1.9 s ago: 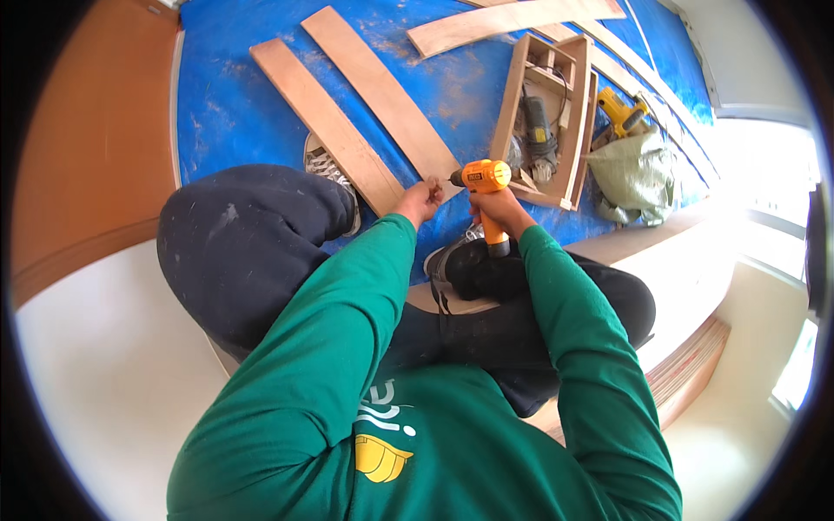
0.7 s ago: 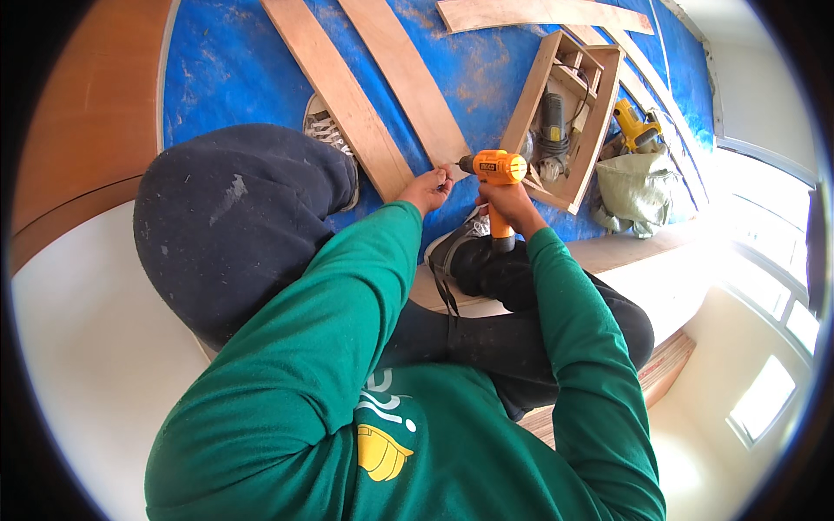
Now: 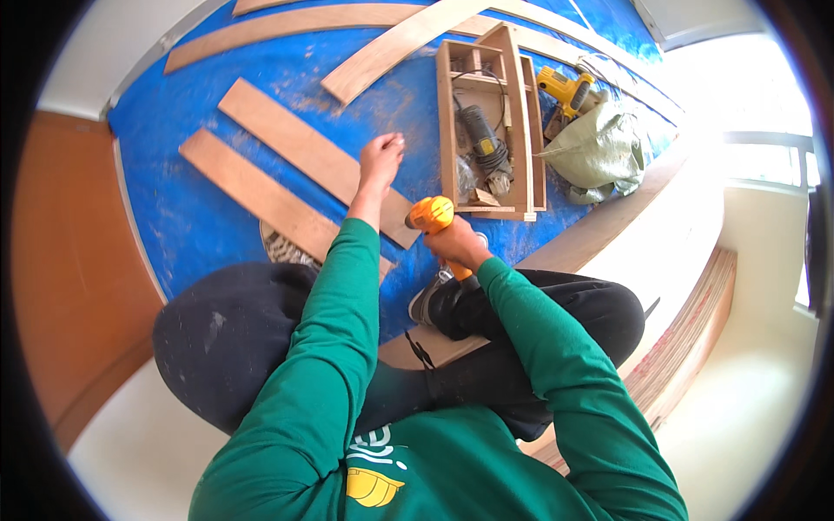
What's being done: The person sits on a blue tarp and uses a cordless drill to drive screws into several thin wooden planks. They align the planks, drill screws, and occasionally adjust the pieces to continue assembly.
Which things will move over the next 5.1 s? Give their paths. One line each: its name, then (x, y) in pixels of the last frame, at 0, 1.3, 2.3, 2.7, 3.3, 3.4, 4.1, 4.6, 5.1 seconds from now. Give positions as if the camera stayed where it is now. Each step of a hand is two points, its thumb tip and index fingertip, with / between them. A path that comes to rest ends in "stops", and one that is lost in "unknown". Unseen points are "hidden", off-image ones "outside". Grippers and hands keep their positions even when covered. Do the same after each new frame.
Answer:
orange cordless drill: (431, 216) (411, 226) (421, 212) (413, 213) (422, 230) (422, 238) (464, 237) (466, 219) (457, 221)
left hand: (401, 137)/(403, 136) (455, 58)/(449, 57) (410, 94)/(404, 86) (394, 122)/(390, 107) (376, 223)/(380, 221) (392, 232)/(395, 230) (408, 227)/(413, 223) (406, 205)/(414, 204) (401, 221)/(398, 216)
right hand: (426, 238)/(430, 243) (425, 241)/(426, 246) (427, 235)/(429, 236) (421, 235)/(426, 231) (426, 247)/(432, 245) (426, 251)/(433, 251) (450, 267)/(451, 255) (451, 251)/(451, 236) (444, 253)/(444, 238)

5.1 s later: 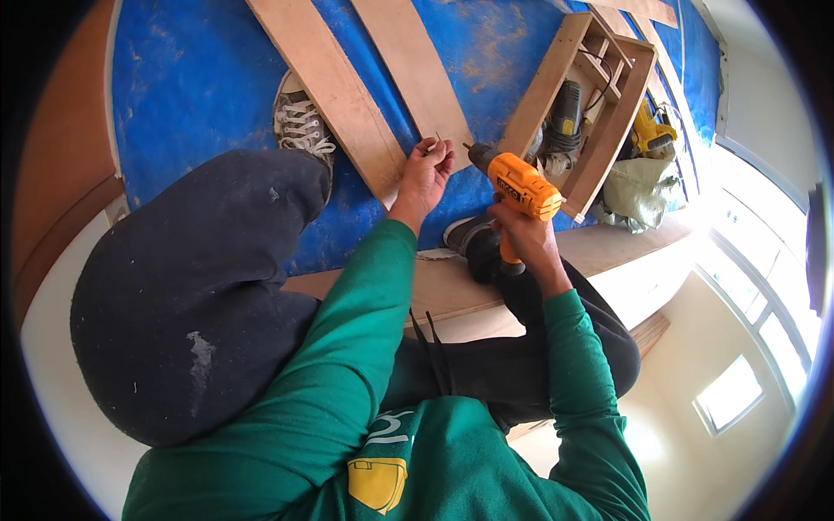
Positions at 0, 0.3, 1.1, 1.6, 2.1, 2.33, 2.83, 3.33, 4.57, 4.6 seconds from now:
orange cordless drill: (521, 185) (515, 188) (514, 185) (513, 185) (507, 184) (506, 183) (507, 184) (477, 193) (515, 183) (515, 184)
left hand: (441, 144)/(438, 135) (444, 147)/(449, 144) (435, 146)/(442, 143) (435, 145)/(443, 143) (433, 144)/(442, 142) (434, 143)/(443, 142) (435, 143)/(444, 142) (434, 148)/(436, 144) (441, 151)/(448, 150) (441, 152)/(448, 150)
right hand: (494, 209)/(496, 192) (490, 210)/(491, 194) (490, 209)/(490, 196) (486, 210)/(489, 194) (483, 209)/(482, 194) (482, 210)/(484, 194) (480, 210)/(482, 194) (466, 211)/(469, 197) (490, 208)/(490, 193) (490, 208)/(490, 194)

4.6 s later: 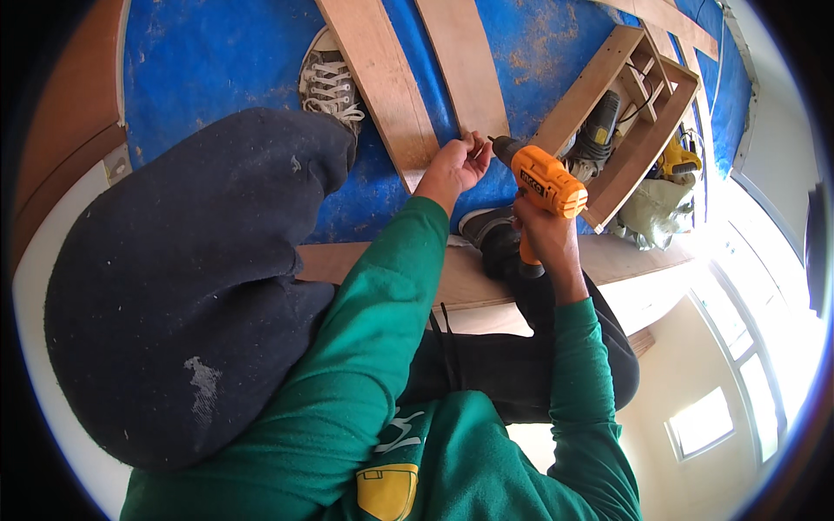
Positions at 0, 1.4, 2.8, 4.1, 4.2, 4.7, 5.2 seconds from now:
orange cordless drill: (546, 181) (535, 182) (529, 175) (567, 163) (562, 164) (565, 170) (545, 192)
small dark screw: hidden hidden hidden (434, 34) (422, 11) hidden hidden
left hand: (468, 133)/(476, 133) (469, 127)/(473, 128) (469, 123)/(473, 125) (442, 36)/(444, 45) (429, 8)/(429, 19) outside outside
right hand: (518, 202)/(518, 187) (510, 197)/(511, 183) (505, 195)/(505, 178) (534, 179)/(534, 166) (529, 177)/(529, 162) (534, 183)/(532, 167) (510, 200)/(512, 183)

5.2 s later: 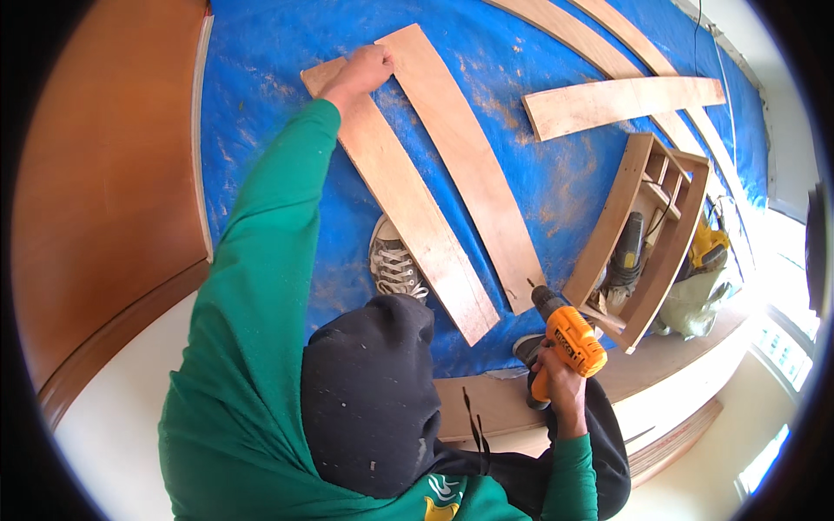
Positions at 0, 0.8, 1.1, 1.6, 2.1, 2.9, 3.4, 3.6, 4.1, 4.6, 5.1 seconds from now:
orange cordless drill: (573, 340) (518, 101) (490, 93) (443, 28) (443, 32) (466, 51) (470, 56) (471, 58) (468, 59) (466, 63) (628, 184)
left hand: (390, 64)/(388, 67) (397, 51)/(397, 52) (400, 50)/(397, 48) (404, 58)/(400, 57) (403, 58)/(402, 58) (401, 58)/(401, 55) (397, 59)/(398, 62) (398, 59)/(397, 61) (398, 59)/(397, 62) (401, 60)/(395, 57) (377, 62)/(375, 41)
right hand: (543, 352)/(546, 336) (486, 135)/(488, 126) (462, 128)/(464, 119) (425, 53)/(426, 40) (423, 56)/(425, 46) (395, 41)/(406, 41) (396, 44)/(402, 43) (398, 45)/(402, 44) (397, 46)/(405, 46) (382, 52)/(406, 49) (589, 230)/(588, 218)

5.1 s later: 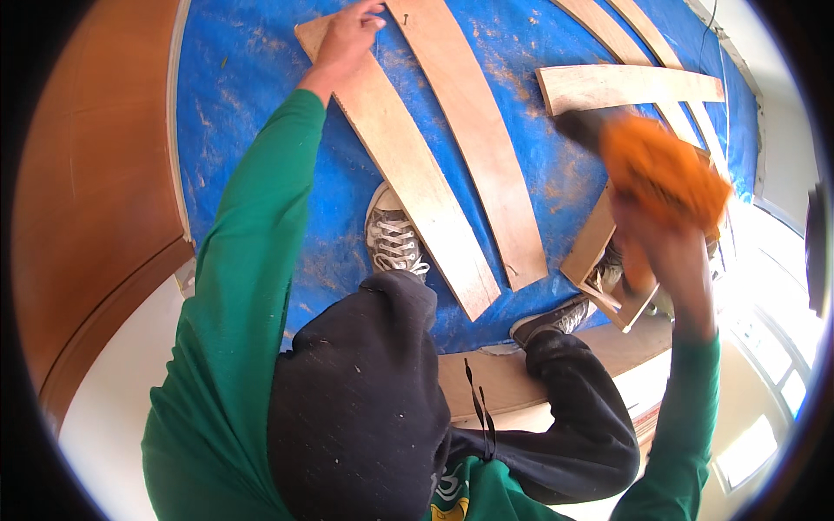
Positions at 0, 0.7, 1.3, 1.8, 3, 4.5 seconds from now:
orange cordless drill: (658, 172) (709, 423) (704, 415) (690, 422) (607, 299) (550, 166)
left hand: (380, 20)/outside (640, 133)/(646, 132) (635, 121)/(628, 114) (668, 133)/(669, 126) (463, 139)/(464, 140) (463, 147)/(473, 142)
right hand: (618, 213)/(615, 200) (693, 423)/(687, 407) (694, 430)/(688, 409) (692, 432)/(689, 408) (566, 313)/(560, 297) (524, 200)/(522, 187)

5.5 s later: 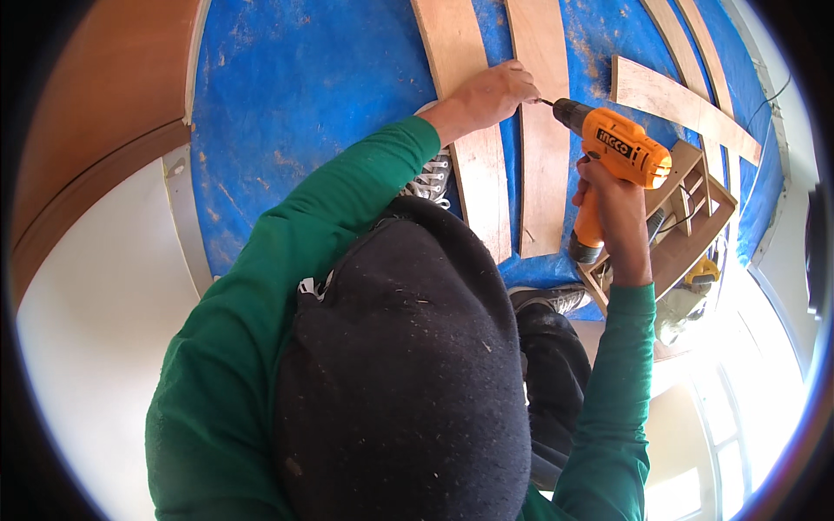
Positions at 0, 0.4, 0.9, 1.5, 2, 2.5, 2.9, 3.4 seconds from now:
orange cordless drill: (620, 146) (620, 138) (620, 142) (614, 129) (611, 125) (606, 125) (605, 124) (622, 139)
left hand: (521, 97)/(534, 98) (522, 98)/(535, 99) (522, 99)/(534, 99) (534, 111)/(531, 108) stops

